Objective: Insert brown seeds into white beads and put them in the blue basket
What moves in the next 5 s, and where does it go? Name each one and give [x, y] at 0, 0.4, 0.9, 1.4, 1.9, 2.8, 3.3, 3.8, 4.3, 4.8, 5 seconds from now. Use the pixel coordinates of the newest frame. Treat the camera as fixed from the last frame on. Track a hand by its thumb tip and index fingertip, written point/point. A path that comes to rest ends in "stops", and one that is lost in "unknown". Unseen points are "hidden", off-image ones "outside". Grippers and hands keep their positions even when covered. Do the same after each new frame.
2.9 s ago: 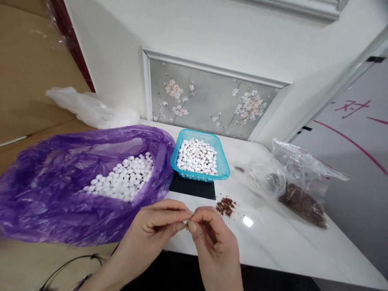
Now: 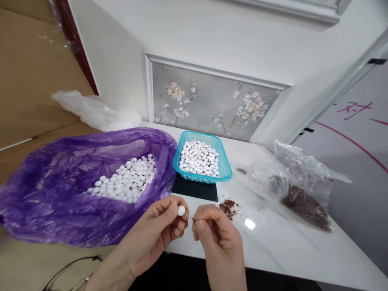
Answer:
white bead: [181, 210] [185, 215] [186, 217] [188, 219] [186, 209] [190, 211] [198, 203] hidden hidden hidden hidden
white bead: hidden hidden hidden hidden hidden hidden hidden hidden hidden [167, 197] [184, 211]
brown seed: [193, 219] [192, 219] [191, 217] [191, 217] [187, 211] hidden hidden hidden hidden hidden hidden
left hand: [183, 203]/[185, 214] [185, 206]/[188, 220] [186, 210]/[189, 222] [190, 212]/[193, 220] [183, 204]/[189, 205] [194, 210]/[195, 207] [202, 207]/[202, 197] [189, 165]/[191, 145] [130, 172]/[142, 167] [167, 195]/[170, 194] [186, 206]/[190, 214]
right hand: [199, 218]/[196, 227] [193, 219]/[192, 230] [193, 217]/[191, 229] [191, 215]/[195, 219] [203, 213]/[198, 217] [226, 209]/[221, 206] [243, 204]/[238, 206] [214, 214]/[212, 218] [197, 218]/[192, 221] [197, 218]/[197, 221] [197, 218]/[195, 225]

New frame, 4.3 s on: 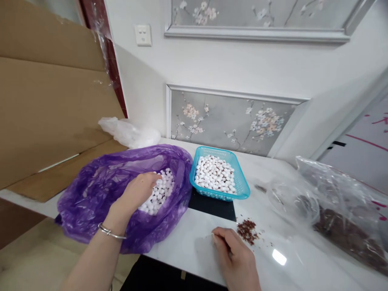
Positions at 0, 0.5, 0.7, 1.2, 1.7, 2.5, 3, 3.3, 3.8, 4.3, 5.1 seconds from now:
white bead: hidden [187, 209] [205, 224] [207, 227] [209, 230] [208, 219] [210, 196] hidden hidden hidden hidden
white bead: hidden hidden hidden hidden hidden hidden hidden hidden hidden [177, 190] [209, 225]
brown seed: hidden [213, 234] [212, 234] [212, 229] [212, 230] [207, 221] hidden hidden hidden hidden hidden
brown seed: hidden hidden hidden hidden hidden hidden hidden hidden hidden [221, 227] [213, 228]
left hand: [154, 183]/[163, 179] [188, 207]/[190, 206] [206, 219]/[210, 227] [207, 223]/[209, 225] [210, 227]/[211, 229] [209, 216]/[211, 217] [216, 197]/[213, 192] [223, 179]/[211, 160] [164, 186]/[168, 186] [178, 191]/[181, 189] [210, 221]/[212, 226]
right hand: [216, 234]/[211, 237] [217, 233]/[216, 237] [217, 232]/[215, 239] [216, 232]/[214, 240] [215, 232]/[214, 241] [256, 221]/[253, 225] [266, 228]/[257, 227] [263, 231]/[257, 233] [249, 226]/[246, 231] [228, 231]/[223, 232] [215, 230]/[213, 236]

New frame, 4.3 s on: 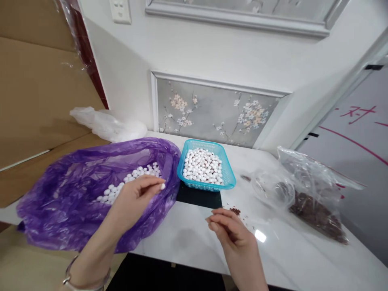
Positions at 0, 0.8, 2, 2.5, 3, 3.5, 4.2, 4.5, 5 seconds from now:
white bead: [162, 186] [195, 218] [197, 224] [196, 217] [193, 211] hidden hidden hidden hidden
white bead: hidden hidden hidden hidden hidden hidden hidden [171, 193] [196, 219]
brown seed: [207, 219] [199, 221] [200, 222] [197, 221] hidden hidden hidden hidden hidden
left hand: [163, 187]/[166, 184] [196, 214]/[198, 220] [199, 222]/[199, 221] [197, 213]/[199, 211] [197, 213]/[197, 208] [210, 165]/[192, 152] [142, 189]/[150, 186] [173, 195]/[174, 190] [197, 214]/[199, 221]
right hand: [213, 223]/[209, 224] [200, 222]/[199, 229] [200, 225]/[203, 231] [209, 216]/[210, 219] [248, 218]/[244, 217] [239, 224]/[234, 226] [238, 223]/[234, 222] [222, 225]/[219, 224] [206, 223]/[203, 233]

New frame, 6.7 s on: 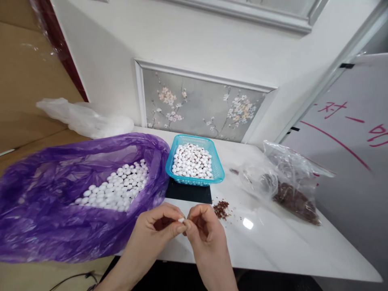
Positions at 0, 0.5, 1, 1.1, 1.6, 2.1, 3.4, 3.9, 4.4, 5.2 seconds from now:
white bead: [182, 221] [182, 213] [193, 215] [197, 219] [190, 223] hidden hidden hidden hidden hidden
brown seed: hidden hidden hidden hidden hidden hidden [186, 223] [180, 219] [177, 221] [177, 217]
left hand: [188, 225]/[184, 224] [183, 213]/[183, 208] [198, 224]/[194, 211] [200, 231]/[198, 214] [192, 227]/[192, 223] [191, 167]/[196, 153] [178, 212]/[179, 213] [178, 210]/[181, 215] [176, 214]/[179, 217] [175, 215]/[178, 218]
right hand: [185, 219]/[190, 223] [237, 211]/[232, 213] [230, 213]/[226, 210] [228, 213]/[224, 208] [231, 213]/[225, 211] [234, 216]/[232, 214] [190, 222]/[188, 228] [183, 220]/[180, 227] [181, 221]/[177, 230] [178, 217]/[182, 220]

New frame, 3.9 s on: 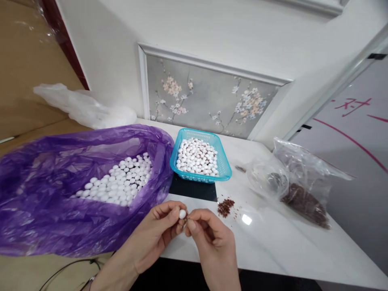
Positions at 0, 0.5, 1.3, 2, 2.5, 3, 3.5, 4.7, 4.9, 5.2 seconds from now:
white bead: [182, 213] [181, 217] [179, 216] [178, 212] [184, 201] hidden hidden hidden hidden hidden
brown seed: [186, 218] [183, 220] [182, 215] [178, 215] hidden hidden hidden hidden hidden hidden
left hand: [183, 208]/[186, 213] [182, 213]/[184, 215] [181, 213]/[183, 217] [181, 216]/[181, 207] [187, 203]/[187, 194] [203, 164]/[197, 145] [112, 174]/[122, 170] [178, 214]/[181, 216] [181, 218]/[183, 215] [182, 218]/[182, 214]
right hand: [190, 219]/[186, 226] [187, 221]/[183, 230] [183, 215]/[187, 218] [199, 221]/[196, 228] [233, 217]/[227, 212] [225, 211]/[219, 210] [229, 212]/[224, 206] [189, 227]/[187, 233] stops

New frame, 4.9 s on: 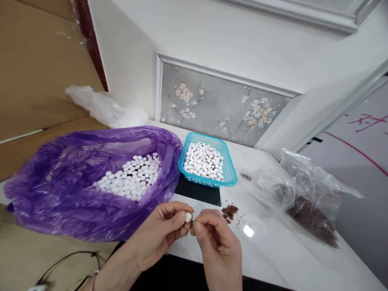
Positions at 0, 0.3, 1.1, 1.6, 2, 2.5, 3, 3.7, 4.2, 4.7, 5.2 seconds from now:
white bead: [189, 217] [188, 217] [191, 218] [189, 215] [194, 229] hidden hidden hidden hidden hidden hidden
white bead: hidden hidden hidden hidden hidden hidden hidden hidden [196, 207] [199, 215] [196, 215]
brown seed: hidden hidden hidden hidden hidden hidden hidden hidden hidden [217, 213] [200, 217]
left hand: [189, 214]/[190, 212] [190, 214]/[190, 211] [194, 221]/[195, 218] [195, 221]/[195, 210] [203, 235]/[205, 221] [214, 172]/[206, 154] [140, 181]/[151, 176] [153, 174]/[152, 168] [201, 207]/[203, 205] [202, 213]/[203, 209] [198, 212]/[199, 213]
right hand: [197, 222]/[194, 228] [197, 222]/[194, 229] [194, 222]/[192, 229] [207, 219]/[204, 216] unknown

